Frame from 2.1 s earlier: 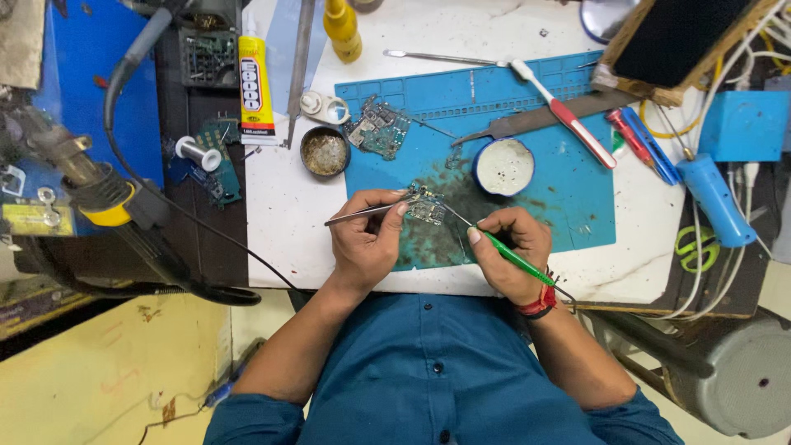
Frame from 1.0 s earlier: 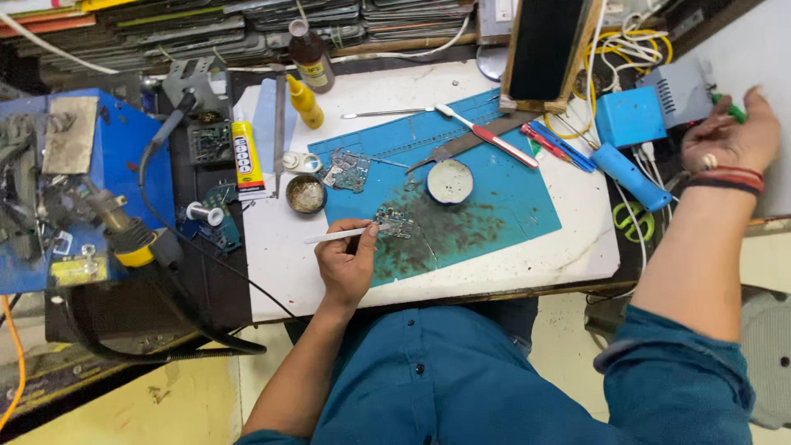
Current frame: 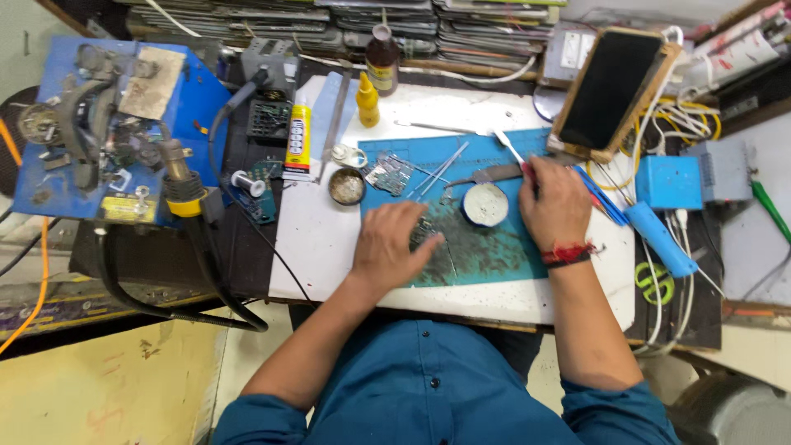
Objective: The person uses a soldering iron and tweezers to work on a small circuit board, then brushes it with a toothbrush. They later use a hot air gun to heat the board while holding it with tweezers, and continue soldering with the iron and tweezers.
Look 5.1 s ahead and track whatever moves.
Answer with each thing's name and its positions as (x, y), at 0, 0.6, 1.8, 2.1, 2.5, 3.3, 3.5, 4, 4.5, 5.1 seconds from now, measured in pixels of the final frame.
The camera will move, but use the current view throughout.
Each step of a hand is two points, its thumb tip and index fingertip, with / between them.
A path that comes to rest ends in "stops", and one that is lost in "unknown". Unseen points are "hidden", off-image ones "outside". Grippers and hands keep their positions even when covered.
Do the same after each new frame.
red and white toothbrush: (524, 167) (493, 281) (473, 268) (481, 275) (487, 282) (471, 267) (468, 261) (472, 256) (494, 230) (481, 249)
small circuit board with silver shields: (423, 232) (434, 251) (433, 250) (430, 241) (430, 243) (428, 243) (425, 245) (426, 239) (432, 230) (430, 230)
left hand: (438, 241)/(424, 206) (444, 275)/(429, 236) (445, 265)/(429, 229) (447, 263)/(429, 227) (446, 261)/(429, 225) (442, 261)/(428, 225) (440, 262)/(428, 227) (436, 262)/(429, 218) (433, 252)/(428, 203) (430, 255)/(429, 206)
right hand: (528, 177)/(532, 162) (489, 293)/(482, 277) (475, 278)/(461, 258) (481, 283)/(462, 260) (486, 292)/(467, 265) (465, 270)/(448, 255) (463, 261)/(449, 246) (453, 251)/(451, 238) (475, 225)/(474, 217) (453, 248)/(446, 244)

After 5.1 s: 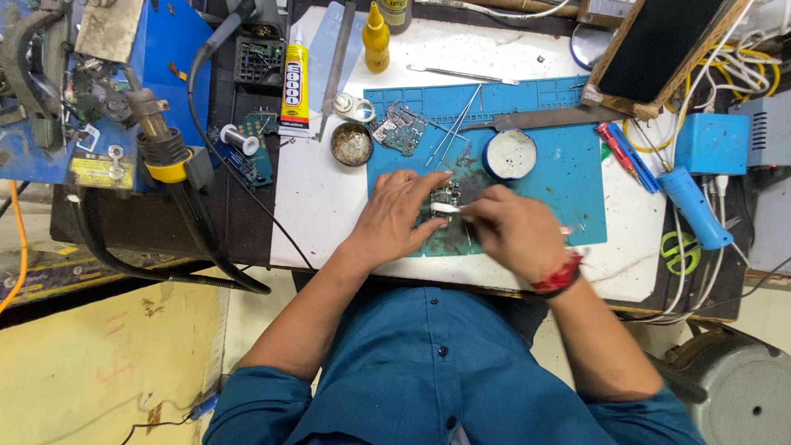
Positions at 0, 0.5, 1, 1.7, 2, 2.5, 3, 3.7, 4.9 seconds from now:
red and white toothbrush: (498, 219) (487, 219) (521, 229) (494, 225) (492, 224) (501, 242) (510, 255) (516, 234) (498, 245)
small circuit board with silver shields: (445, 198) (446, 198) (449, 204) (448, 206) (446, 206) (452, 210) (457, 215) (450, 210) (445, 209)
left hand: (444, 226)/(446, 172) (444, 225)/(451, 174) (446, 226)/(451, 176) (445, 232)/(451, 183) (445, 236)/(451, 186) (445, 234)/(452, 184) (446, 241)/(453, 185) (449, 237)/(430, 194) (447, 234)/(431, 199)
right hand: (470, 220)/(462, 215) (471, 224)/(465, 218) (480, 226)/(470, 220) (474, 229)/(469, 225) (474, 228)/(465, 222) (474, 233)/(464, 224) (476, 247)/(462, 237) (499, 239)/(493, 222) (480, 246)/(464, 219)

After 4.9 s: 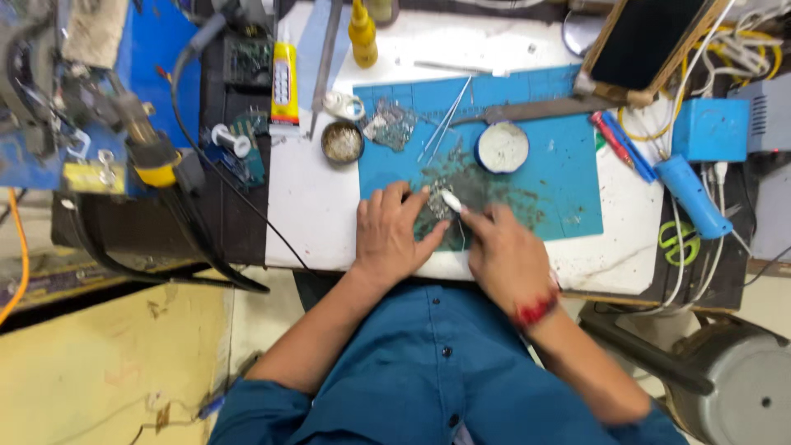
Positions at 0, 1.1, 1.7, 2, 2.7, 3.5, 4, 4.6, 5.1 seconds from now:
red and white toothbrush: (494, 237) (508, 242) (501, 241) (504, 248) (492, 240) (490, 189) (452, 146) (460, 137) (502, 192)
small circuit board with silver shields: (440, 203) (441, 213) (439, 209) (442, 204) (440, 208) (441, 209) (437, 212) (436, 208) (384, 182)
green circuit board with thin strip: (393, 125) (393, 125) (393, 125) (393, 125) (393, 125) (393, 125) (393, 125) (398, 131) (430, 184)
round blue tin of white paste: (502, 147) (502, 147) (502, 147) (502, 147) (502, 147) (502, 147) (513, 131) stops
left hand: (444, 228)/(426, 193) (439, 232)/(434, 195) (437, 224)/(435, 194) (438, 221)/(435, 191) (438, 227)/(435, 196) (435, 225)/(431, 193) (433, 229)/(429, 193) (428, 225)/(432, 194) (372, 183)/(371, 181)
right hand: (476, 239)/(460, 213) (488, 239)/(476, 224) (477, 238)/(459, 210) (477, 243)/(460, 215) (477, 243)/(463, 213) (478, 180)/(476, 168) (411, 148)/(438, 116) (432, 142)/(438, 129) (480, 205)/(474, 186)

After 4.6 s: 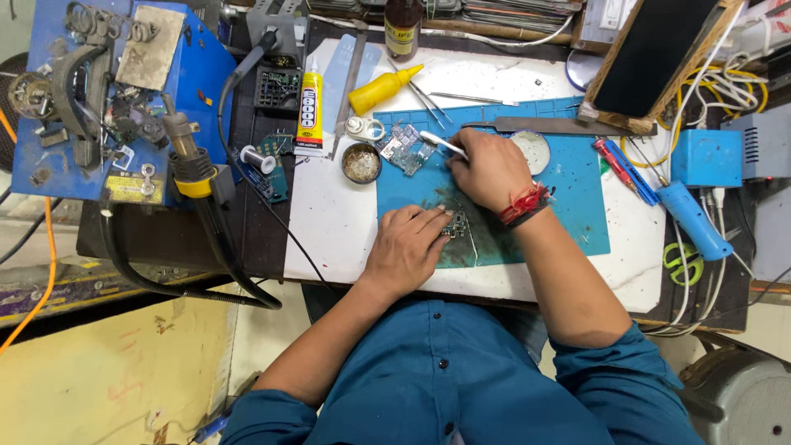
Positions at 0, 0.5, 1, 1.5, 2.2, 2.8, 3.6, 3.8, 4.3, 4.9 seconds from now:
red and white toothbrush: (476, 158) (517, 211) (527, 230) (497, 236) (505, 244) (500, 232) (483, 246) (486, 245) (512, 245) (508, 237)
small circuit board with silver shields: (454, 225) (420, 198) (455, 177) (438, 169) stops
green circuit board with thin strip: (415, 152) (446, 203) (445, 214) (437, 225) (437, 221) (435, 225) (430, 223) (432, 226) (427, 214) (448, 228)
left hand: (444, 241)/(449, 212) (393, 200)/(392, 198) (441, 225)/(442, 192) (444, 240)/(444, 196) (447, 240)/(445, 200) (449, 244)/(442, 202) (447, 247)/(440, 203) (444, 246)/(439, 201) (446, 243)/(410, 194) (460, 263)/(439, 209)
right hand: (449, 163)/(455, 151) (495, 223)/(489, 205) (502, 219)/(499, 199) (476, 237)/(466, 224) (477, 241)/(462, 233) (478, 229)/(465, 221) (465, 243)/(453, 234) (456, 242)/(448, 234) (499, 236)/(497, 225) (490, 235)/(478, 226)

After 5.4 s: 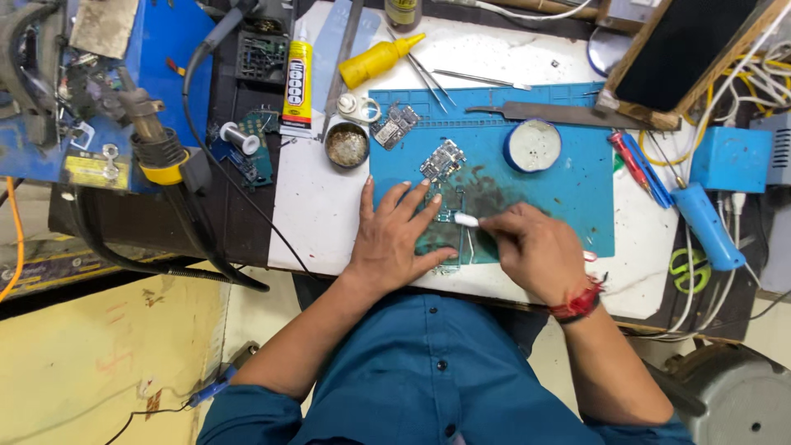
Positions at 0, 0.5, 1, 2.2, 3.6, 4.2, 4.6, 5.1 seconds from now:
red and white toothbrush: (523, 237) (514, 226) (548, 242) (512, 227) (526, 224) (524, 254) (514, 250) (519, 254)
green circuit board with thin strip: (445, 213) (442, 214) (447, 214) (452, 230) (459, 230) (464, 227) stops
left hand: (452, 254)/(433, 197) (452, 254)/(434, 199) (456, 256)/(436, 197) (451, 247)/(455, 201) (442, 246)/(452, 203) (457, 253)/(457, 231) stops
right hand: (482, 225)/(474, 217) (486, 227)/(474, 220) (525, 240)/(515, 229) (488, 231)/(473, 220) (499, 222)/(492, 211) (485, 245)/(469, 230) (480, 239)/(464, 218) (482, 246)/(464, 222)

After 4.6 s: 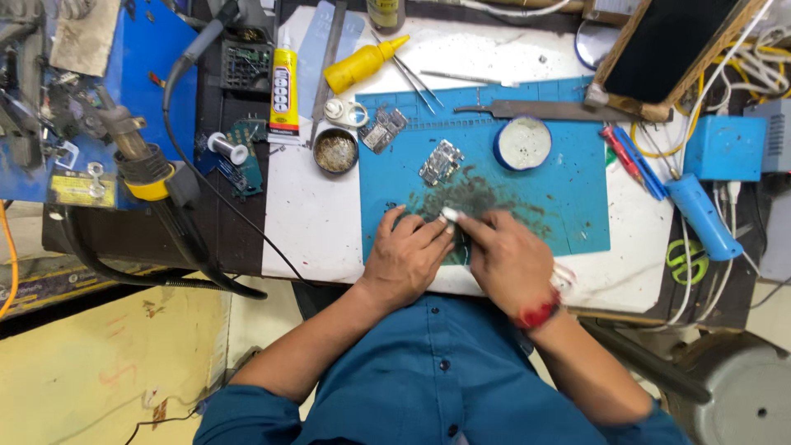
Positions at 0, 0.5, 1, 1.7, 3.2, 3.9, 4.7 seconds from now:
red and white toothbrush: (507, 245) (512, 249) (493, 230) (511, 229) (516, 243) (510, 229) (503, 221)
left hand: (449, 246)/(449, 226) (448, 245)/(449, 226) (445, 246)/(448, 228) (445, 245)/(447, 226) (454, 253)/(434, 212) stops
right hand: (472, 235)/(456, 214) (475, 241)/(456, 218) (468, 235)/(454, 217) (474, 225)/(459, 213) (472, 233)/(469, 221) (469, 237)/(453, 226) (478, 243)/(456, 235)

